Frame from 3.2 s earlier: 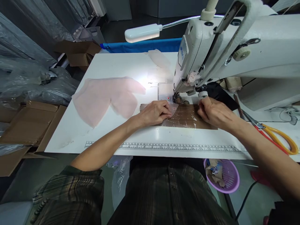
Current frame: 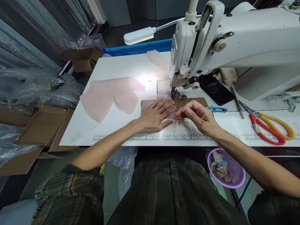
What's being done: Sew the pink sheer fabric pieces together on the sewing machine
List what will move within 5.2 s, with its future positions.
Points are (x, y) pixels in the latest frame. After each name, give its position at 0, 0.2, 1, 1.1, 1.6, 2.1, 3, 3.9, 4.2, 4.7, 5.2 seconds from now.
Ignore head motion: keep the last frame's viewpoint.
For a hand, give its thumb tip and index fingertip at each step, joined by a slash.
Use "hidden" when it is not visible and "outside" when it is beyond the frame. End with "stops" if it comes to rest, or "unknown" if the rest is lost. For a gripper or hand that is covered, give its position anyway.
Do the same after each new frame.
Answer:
left hand: (173, 125)/(178, 110) (172, 124)/(177, 109) (173, 132)/(171, 132) (174, 133)/(170, 134) (163, 96)/(163, 93) (163, 83)/(167, 84) (163, 136)/(163, 135) (170, 109)/(170, 104) (169, 103)/(170, 97) stops
right hand: (184, 110)/(184, 115) (189, 134)/(192, 141) (207, 167)/(210, 172) (206, 177)/(211, 182) (174, 112)/(167, 113) (181, 104)/(173, 104) (181, 107)/(170, 106) (178, 113)/(169, 114) (179, 109)/(169, 107) stops

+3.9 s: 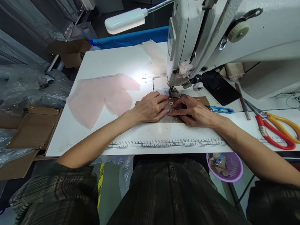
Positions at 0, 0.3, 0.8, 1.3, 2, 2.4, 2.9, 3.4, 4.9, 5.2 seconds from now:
pink sheer fabric piece: (159, 114) (159, 114) (159, 114) (159, 112) (163, 111) (161, 108) (161, 105) (161, 101) stops
left hand: (169, 111)/(169, 105) (168, 104)/(168, 97) (166, 106)/(170, 95) (167, 106)/(170, 96) (168, 111)/(169, 108) (166, 113)/(169, 106) (167, 108)/(168, 100) (165, 115)/(167, 109) (168, 113)/(166, 116) (168, 118)/(168, 120)
right hand: (177, 116)/(168, 116) (178, 111)/(168, 109) (178, 111)/(168, 108) (178, 111)/(168, 108) (180, 110)/(169, 109) (179, 110)/(170, 104) (178, 110)/(170, 102) (184, 103)/(177, 98) (173, 109)/(173, 111) (187, 96)/(190, 104)

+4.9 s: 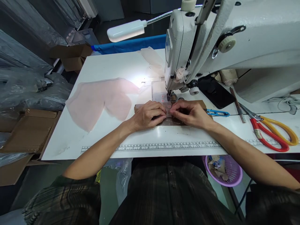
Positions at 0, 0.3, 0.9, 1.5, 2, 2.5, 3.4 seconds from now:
pink sheer fabric piece: (158, 104) (160, 103) (159, 102) (157, 96) (156, 94) (155, 91) (153, 86)
left hand: (166, 116)/(165, 119) (167, 121)/(166, 122) (167, 122)/(166, 124) (166, 121)/(168, 118) (165, 121)/(167, 114) (165, 120)/(168, 110) (163, 115)/(167, 103)
right hand: (171, 112)/(171, 114) (185, 100)/(188, 107) (179, 111)/(169, 110) (177, 110)/(169, 105) (176, 110)/(168, 105) (177, 111)/(168, 105) (178, 109)/(169, 103)

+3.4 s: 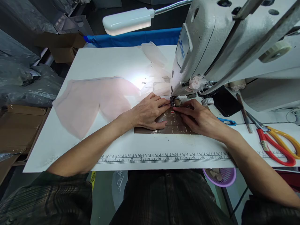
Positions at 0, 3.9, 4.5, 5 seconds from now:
pink sheer fabric piece: (156, 89) (144, 79) (151, 72) (143, 65)
left hand: (166, 122)/(171, 108) (116, 82)/(120, 72) (163, 77)/(163, 70) (127, 67)/(130, 63)

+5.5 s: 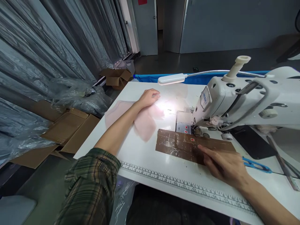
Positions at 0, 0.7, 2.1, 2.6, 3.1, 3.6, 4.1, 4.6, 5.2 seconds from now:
pink sheer fabric piece: hidden (137, 117) (136, 117) (137, 117) (136, 117) (136, 117) (135, 118) (158, 147) (176, 147)
left hand: (158, 98)/(160, 96) (120, 109)/(122, 108) (121, 110)/(123, 111) (120, 109)/(123, 109) (121, 109)/(125, 109) (122, 110)/(123, 111) (124, 110)/(123, 108) (159, 158)/(161, 158) (179, 155)/(175, 154)
right hand: (206, 157)/(198, 147) (201, 161)/(194, 153) (200, 160)/(195, 151) (200, 159)/(194, 151) (201, 158)/(195, 151) (201, 155)/(196, 149) (196, 151)/(193, 146) (152, 141)/(152, 147) (176, 145)/(172, 142)

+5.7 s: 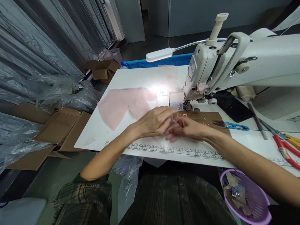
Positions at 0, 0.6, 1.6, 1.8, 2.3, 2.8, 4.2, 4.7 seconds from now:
pink sheer fabric piece: (172, 127) (183, 120) (180, 119) (179, 125) (185, 120) (181, 120) (171, 124) (170, 123)
left hand: (171, 122)/(180, 116) (180, 125)/(179, 117) (172, 103)/(166, 107) (178, 115)/(171, 117) (171, 113)/(166, 108) (171, 108)/(170, 113) (164, 116)/(160, 106) (169, 142)/(170, 140)
right hand: (168, 133)/(166, 131) (193, 125)/(188, 120) (191, 108)/(191, 116) (203, 139)/(199, 136) (196, 111)/(203, 113) (178, 117)/(178, 116) (188, 118)/(180, 114) (190, 121)/(180, 117)

